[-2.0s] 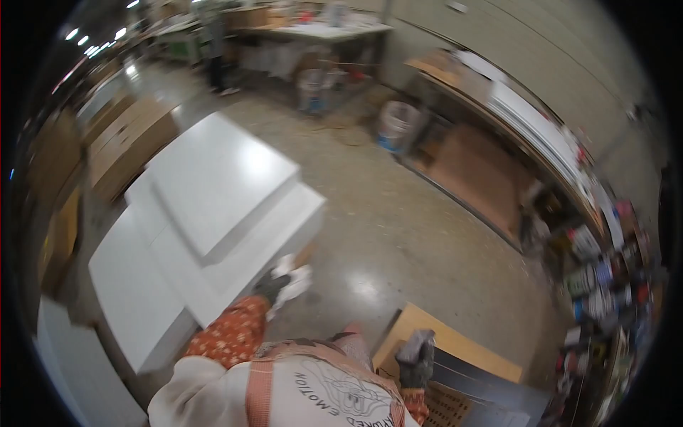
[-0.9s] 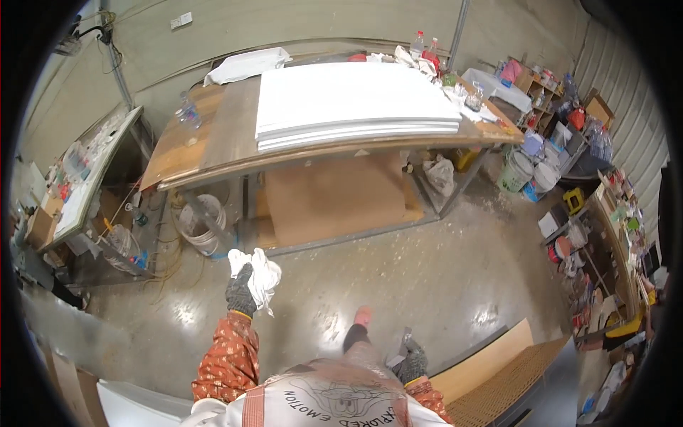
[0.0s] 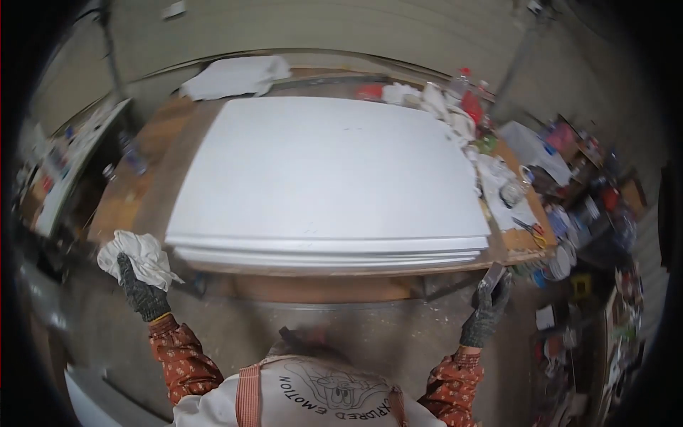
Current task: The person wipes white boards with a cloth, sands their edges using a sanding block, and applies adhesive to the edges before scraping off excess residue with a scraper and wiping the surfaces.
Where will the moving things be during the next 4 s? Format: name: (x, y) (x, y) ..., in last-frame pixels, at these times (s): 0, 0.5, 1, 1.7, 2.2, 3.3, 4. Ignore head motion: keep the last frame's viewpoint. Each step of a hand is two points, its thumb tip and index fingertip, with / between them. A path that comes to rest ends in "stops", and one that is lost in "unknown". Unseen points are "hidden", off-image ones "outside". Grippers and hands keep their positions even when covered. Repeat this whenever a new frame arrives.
crumpled white cloth: (144, 259) (269, 192) (279, 200) (147, 334) outside outside hidden
small clear bottle with white cap: (118, 183) (118, 183) (118, 183) (118, 183) hidden (126, 398) hidden
left hand: (129, 253)/(140, 239) (236, 186)/(246, 166) (275, 222)/(255, 211) (133, 335)/(130, 335) outside outside unknown
right hand: (487, 285)/(506, 274) (478, 185)/(496, 170) (302, 221)/(286, 185) (148, 186)/(151, 174) (120, 199)/(118, 173) (135, 401)/(119, 400) unknown

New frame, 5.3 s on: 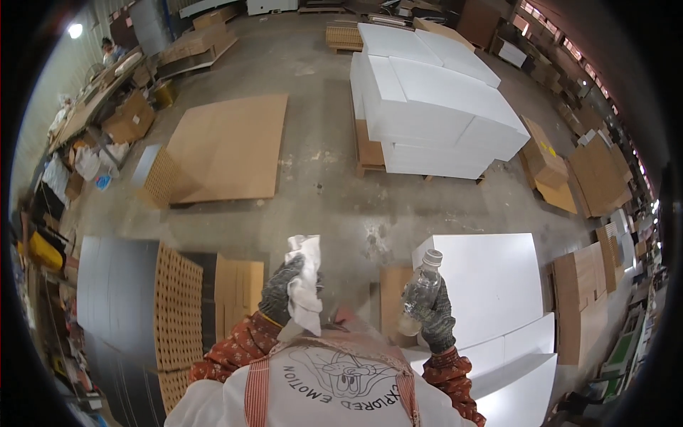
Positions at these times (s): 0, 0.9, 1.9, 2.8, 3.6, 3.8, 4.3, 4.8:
crumpled white cloth: (305, 283) (315, 120) (327, 51) (392, 72) (386, 81) (389, 87) (393, 92) (416, 96)
small clear bottle with white cap: (420, 292) (401, 105) (405, 68) (424, 89) (411, 88) (409, 87) (402, 80) (390, 77)
left hand: (306, 277)/(308, 262) (314, 110)/(320, 111) (328, 47)/(330, 49) (388, 73)/(393, 69) (382, 79)/(389, 79) (384, 84)/(392, 86) (398, 92)/(402, 95) (408, 94)/(413, 97)
right hand: (405, 307)/(423, 274) (393, 105)/(406, 101) (397, 64)/(415, 68) (417, 90)/(432, 97) (402, 94)/(417, 100) (396, 92)/(413, 100) (389, 87)/(396, 100) (377, 85)/(379, 97)

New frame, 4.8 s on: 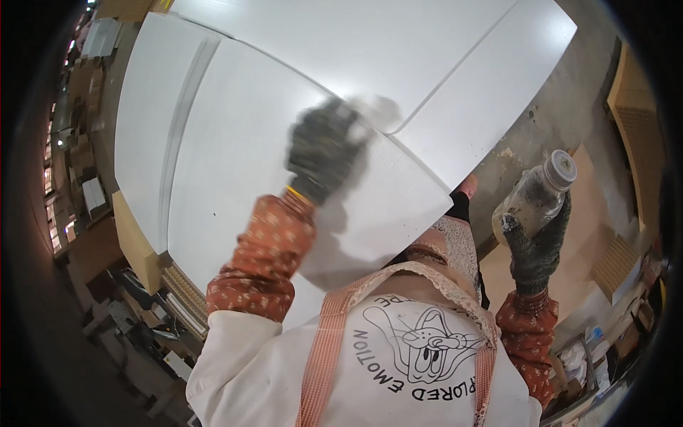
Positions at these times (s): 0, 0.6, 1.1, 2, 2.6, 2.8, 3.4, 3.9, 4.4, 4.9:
crumpled white cloth: (357, 115) (343, 130) (278, 120) (397, 150) (351, 100) (389, 146) (276, 66) (224, 43) (410, 171) (361, 122)
small clear bottle with white cap: (534, 199) (443, 183) (400, 156) (506, 185) (507, 189) (467, 175) (490, 181) (501, 186) (518, 186) (561, 153)
left hand: (369, 142)/(369, 122) (341, 152)/(339, 129) (288, 140)/(268, 122) (399, 171)/(398, 148) (366, 135)/(357, 107) (377, 160)/(371, 125) (290, 84)/(272, 60) (234, 52)/(221, 44) (389, 180)/(394, 166) (355, 140)/(342, 123)
right hand: (504, 217)/(552, 174) (465, 195)/(466, 158) (434, 180)/(419, 130) (488, 204)/(526, 158) (490, 208)/(528, 164) (473, 202)/(488, 151) (479, 202)/(507, 156) (490, 207)/(521, 160) (500, 204)/(542, 166) (542, 165)/(580, 140)

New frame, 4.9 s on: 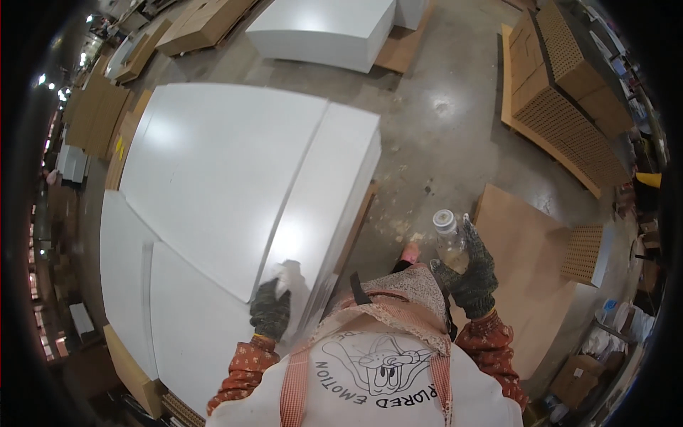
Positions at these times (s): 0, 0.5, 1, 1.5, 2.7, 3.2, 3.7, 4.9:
crumpled white cloth: (286, 275) (315, 198) (425, 7) (391, 23) outside outside outside outside
small clear bottle with white cap: (451, 241) (495, 75) (528, 2) outside outside outside outside hidden
left hand: (285, 292)/(272, 280) (323, 202)/(306, 200) (426, 4)/(421, 2) (404, 26)/(400, 27) outside outside outside outside
right hand: (437, 262)/(466, 218) (481, 119)/(493, 87) (520, 30)/(537, 28) outside outside outside outside unknown

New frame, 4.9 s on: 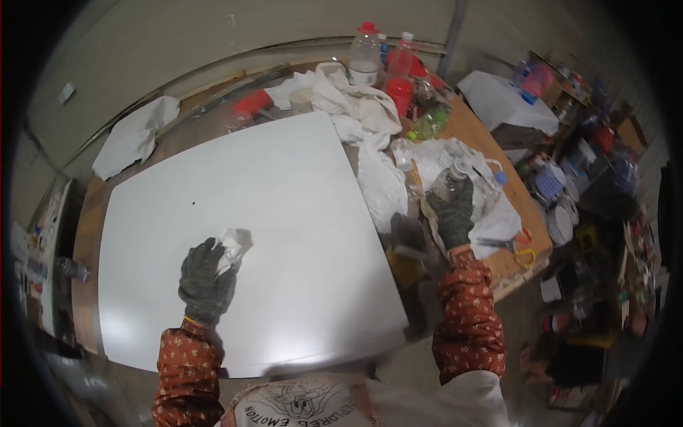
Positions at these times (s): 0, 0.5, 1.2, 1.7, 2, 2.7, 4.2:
crumpled white cloth: (229, 248) (209, 244) (224, 244) (228, 243) (234, 240) (121, 319) (129, 354)
dark sanding block: (408, 235) (408, 235) (357, 188) (268, 113) (323, 102) (151, 166) (104, 320)
small clear bottle with white cap: (448, 184) (416, 165) (416, 165) hidden hidden hidden hidden
left hand: (231, 267)/(221, 246) (215, 257)/(203, 240) (226, 262)/(212, 243) (231, 266)/(216, 243) (238, 266)/(224, 240) (133, 336)/(116, 319) (138, 367)/(129, 361)
right hand: (429, 197)/(457, 174) (413, 210)/(428, 192) (350, 206)/(350, 179) (280, 122)/(284, 112) (319, 112)/(319, 105) (155, 170)/(159, 160) (109, 317)/(97, 315)

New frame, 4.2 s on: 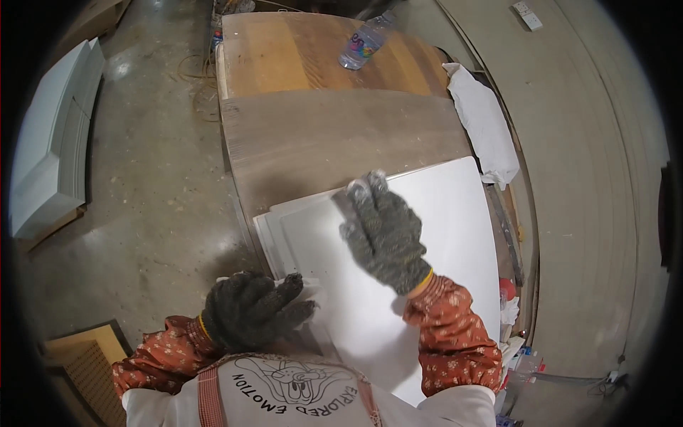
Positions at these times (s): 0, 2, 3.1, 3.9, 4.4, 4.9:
crumpled white cloth: (307, 290) (235, 293) (247, 264) (240, 240) (245, 251) (236, 275)
dark sanding block: (348, 203) (290, 226) (472, 306) (489, 262) (473, 280) (385, 274)
large white board: (406, 299) (406, 299) (365, 280) (366, 284) (378, 312) (402, 350)
left hand: (291, 313)/(299, 299) (279, 316)/(302, 301) (247, 253)/(268, 218) (248, 251)/(244, 207) (232, 250)/(258, 224) (226, 275)/(248, 268)
right hand: (349, 208)/(353, 179) (294, 234)/(294, 194) (484, 310)/(492, 305) (484, 269)/(502, 258) (475, 281)/(489, 273) (378, 289)/(393, 275)

